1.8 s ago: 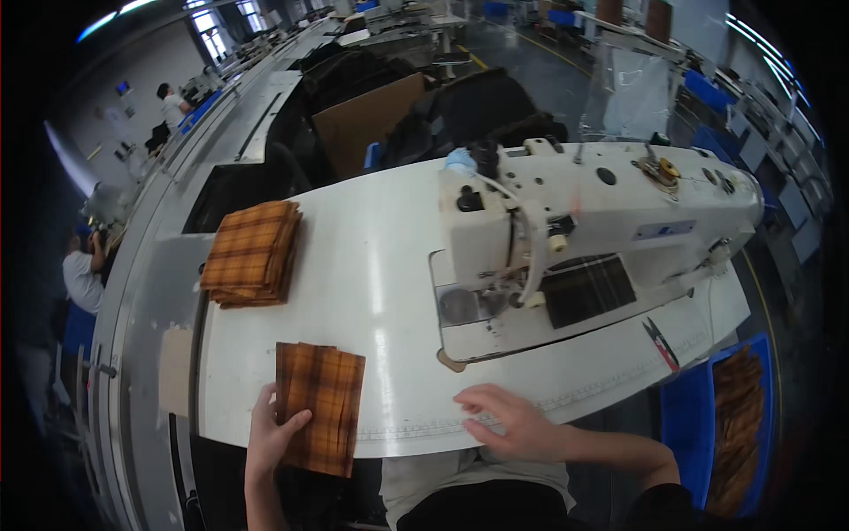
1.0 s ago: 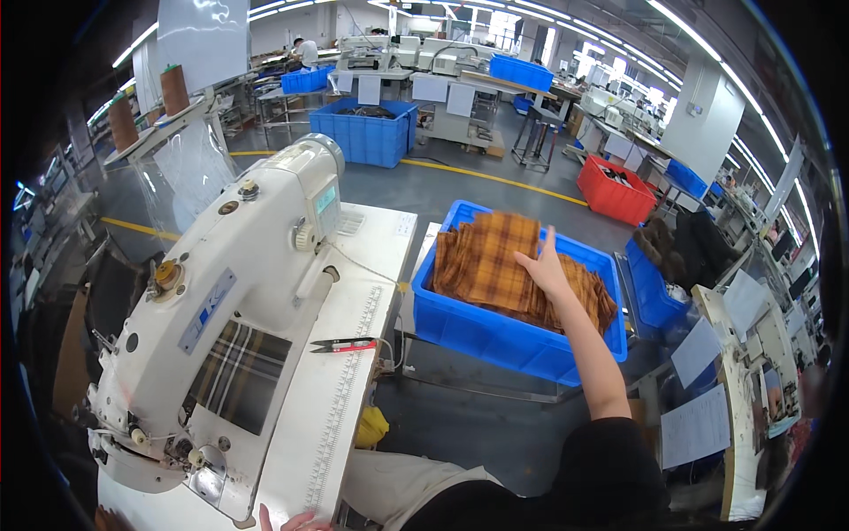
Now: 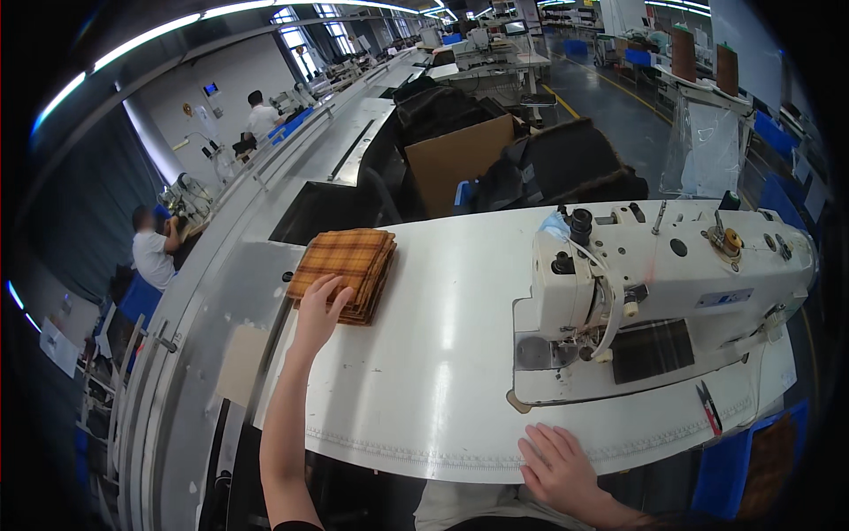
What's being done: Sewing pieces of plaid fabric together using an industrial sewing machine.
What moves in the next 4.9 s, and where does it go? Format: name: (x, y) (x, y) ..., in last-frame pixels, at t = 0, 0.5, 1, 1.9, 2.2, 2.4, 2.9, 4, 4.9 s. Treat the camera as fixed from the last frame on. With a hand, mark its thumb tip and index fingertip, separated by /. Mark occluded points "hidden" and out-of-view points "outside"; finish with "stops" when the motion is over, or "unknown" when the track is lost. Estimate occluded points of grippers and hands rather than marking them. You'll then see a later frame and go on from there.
small stack of orange plaid fabric: (342, 263) (336, 262) (355, 389) stops
orange plaid fabric piece: hidden hidden hidden hidden hidden hidden (340, 372) (303, 338) (477, 432)
left hand: (343, 292)/(333, 284) (309, 297)/(315, 279) (342, 434)/(342, 411) (358, 434)/(365, 416) (355, 432)/(363, 415) (360, 423)/(366, 412) (315, 387)/(324, 376) (292, 369)/(292, 357) (420, 443)/(409, 441)
right hand: (522, 470)/(521, 446) (524, 469)/(521, 446) (526, 469)/(524, 443) (438, 445)/(417, 420) (439, 441)/(421, 415) (441, 441)/(422, 414) (401, 455)/(385, 432) (413, 457)/(384, 429) (531, 449)/(536, 419)

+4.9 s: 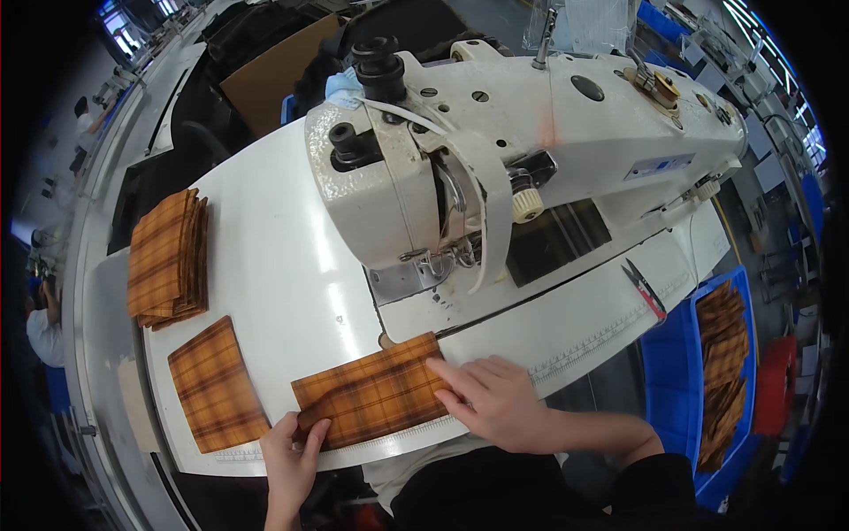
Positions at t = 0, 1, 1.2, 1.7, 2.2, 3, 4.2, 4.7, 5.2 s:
orange plaid fabric piece: (371, 392) (370, 392) (372, 392) (372, 392) (364, 391) (341, 336) (299, 336) (320, 326) (342, 316)
left hand: (319, 424)/(308, 426) (382, 378)/(373, 373) (380, 377)/(370, 373) (377, 374)/(367, 371) (382, 373)/(370, 370) (402, 337)/(398, 312) (378, 349)/(398, 323) (379, 317)/(383, 287) (331, 328)/(330, 301)
right hand: (442, 393)/(432, 358) (435, 441)/(428, 401) (432, 446)/(424, 407) (432, 445)/(425, 405) (435, 445)/(429, 405) (436, 382)/(434, 326) (449, 340)/(460, 322) (457, 325)/(469, 304) (454, 331)/(456, 312)

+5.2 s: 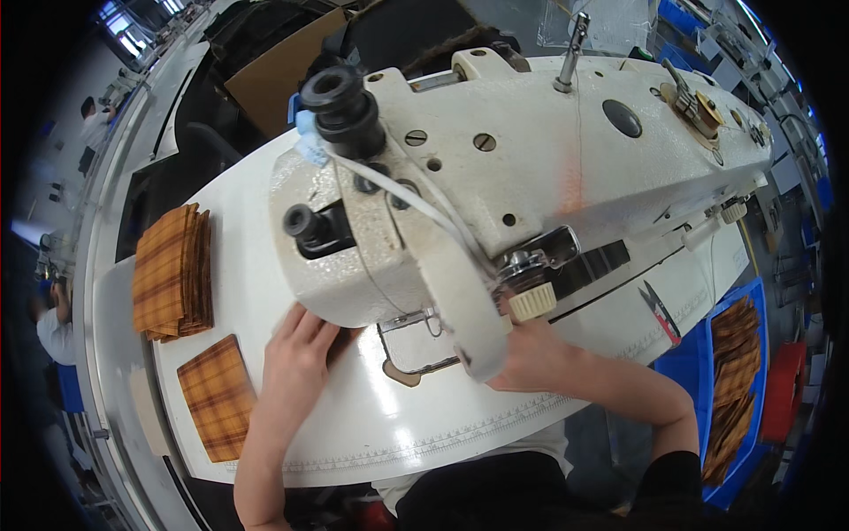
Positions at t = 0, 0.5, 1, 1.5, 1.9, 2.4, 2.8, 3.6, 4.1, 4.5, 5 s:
orange plaid fabric piece: (345, 340) (393, 428) (396, 429) (387, 434) (386, 434) (398, 437) (398, 426) (391, 436) (400, 454) (401, 461) (381, 431)
left hand: (335, 349)/(332, 322) (397, 415)/(381, 423) (392, 420)/(379, 428) (394, 436)/(406, 404) (388, 435)/(404, 406) (373, 441)/(395, 406) (328, 438)/(335, 397) (393, 426)/(380, 398) (423, 446)/(421, 424) (423, 445)/(424, 438) (417, 386)/(418, 370)
right hand: (462, 357)/(463, 338) outside outside (409, 483)/(407, 422) (401, 484)/(408, 407) (441, 486)/(444, 412) (472, 451)/(443, 387) (466, 459)/(439, 399) (440, 449)/(442, 436) (434, 454)/(435, 441) (437, 456)/(430, 409)

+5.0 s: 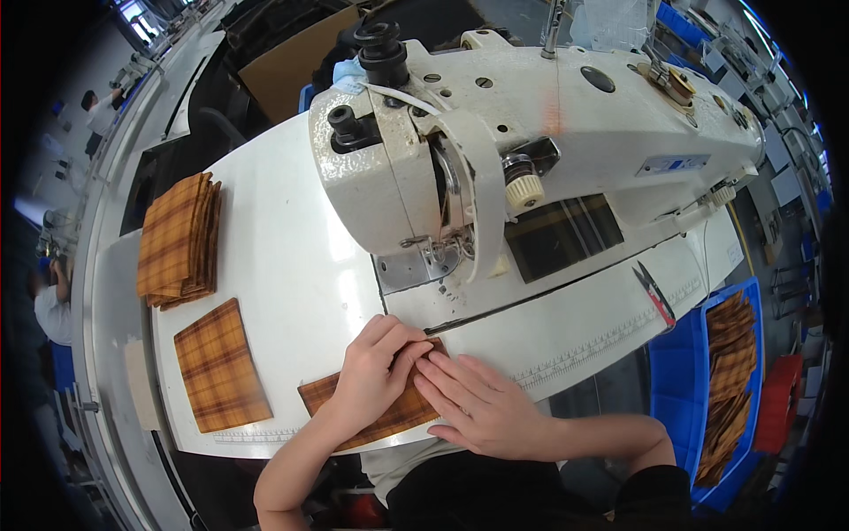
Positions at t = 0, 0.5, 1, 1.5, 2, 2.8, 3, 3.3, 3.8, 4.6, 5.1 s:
orange plaid fabric piece: (378, 396) (398, 386) (392, 398) (386, 371) (379, 358) (384, 348) (316, 343) (315, 335) (322, 328) (351, 297) (379, 284)
left hand: (417, 353)/(418, 336) (381, 425)/(355, 369) (341, 434)/(320, 386) (342, 369)/(333, 335) (398, 343)/(415, 310) (399, 321)/(409, 298) (400, 315)/(407, 299) (389, 325)/(397, 314) (389, 332)/(420, 306) (336, 262)/(344, 237) (345, 285)/(318, 267)
right hand: (432, 425)/(428, 372) (386, 442)/(388, 368) (448, 438)/(445, 353) (452, 418)/(440, 340) (449, 397)/(441, 318) (441, 358)/(482, 329) (441, 359)/(483, 328) (446, 351)/(476, 320) (467, 331)/(472, 312) (470, 304)/(483, 298) (472, 299)/(464, 292)

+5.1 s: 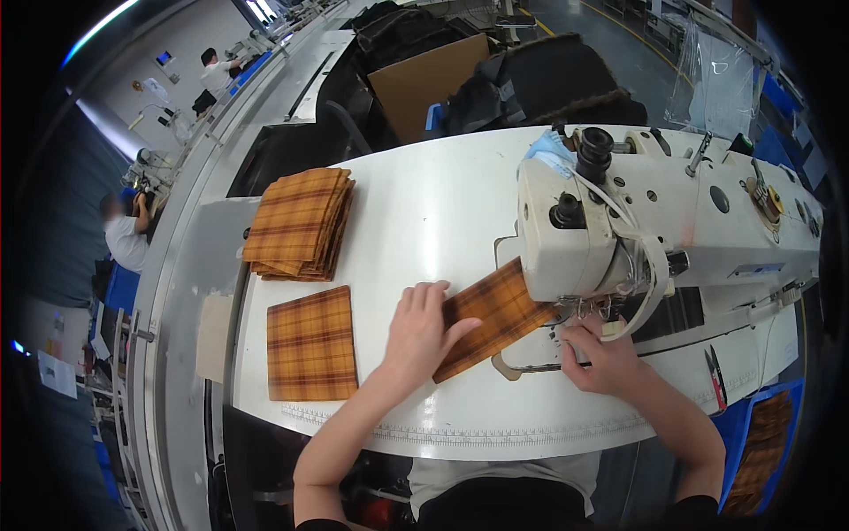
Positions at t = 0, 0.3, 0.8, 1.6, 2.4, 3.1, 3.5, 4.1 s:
orange plaid fabric piece: (488, 316) (411, 324) (252, 333) stops
orange plaid fabric piece: hidden hidden hidden (253, 327) (464, 404) stops
left hand: (461, 310)/(440, 288) (376, 315)/(370, 314) (311, 377)/(305, 359) (217, 343)/(225, 328) (457, 474)/(466, 438) (447, 403)/(429, 390) (480, 392)/(477, 384) (471, 386)/(468, 383)
right hand: (568, 350)/(564, 343) (581, 344)/(580, 335) (580, 341)/(577, 334) (357, 415)/(340, 373) (523, 466)/(509, 439) (516, 428)/(521, 410) (487, 469)/(502, 429) (484, 471)/(499, 433)

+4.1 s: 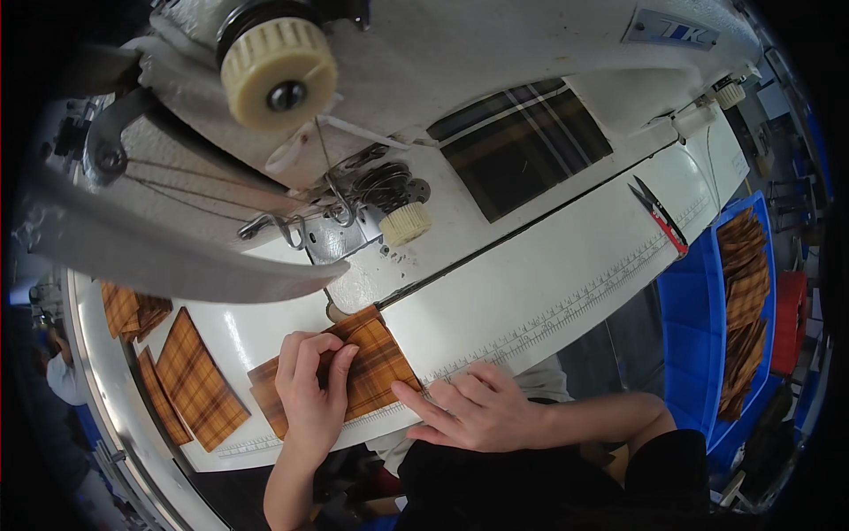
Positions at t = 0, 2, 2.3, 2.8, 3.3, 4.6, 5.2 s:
orange plaid fabric piece: (337, 373) hidden hidden hidden hidden (349, 395) (377, 419)
left hand: (341, 347)/(331, 347) (355, 279)/(359, 258) (339, 296)/(347, 287) (361, 309)/(375, 275) (337, 280)/(337, 245) (374, 389)/(383, 349) (367, 399)/(381, 362)
right hand: (412, 432)/(397, 388) (400, 340)/(399, 273) (409, 328)/(429, 295) (423, 290)/(432, 262) (425, 282)/(428, 250) (428, 415)/(408, 374) (421, 421)/(402, 364)

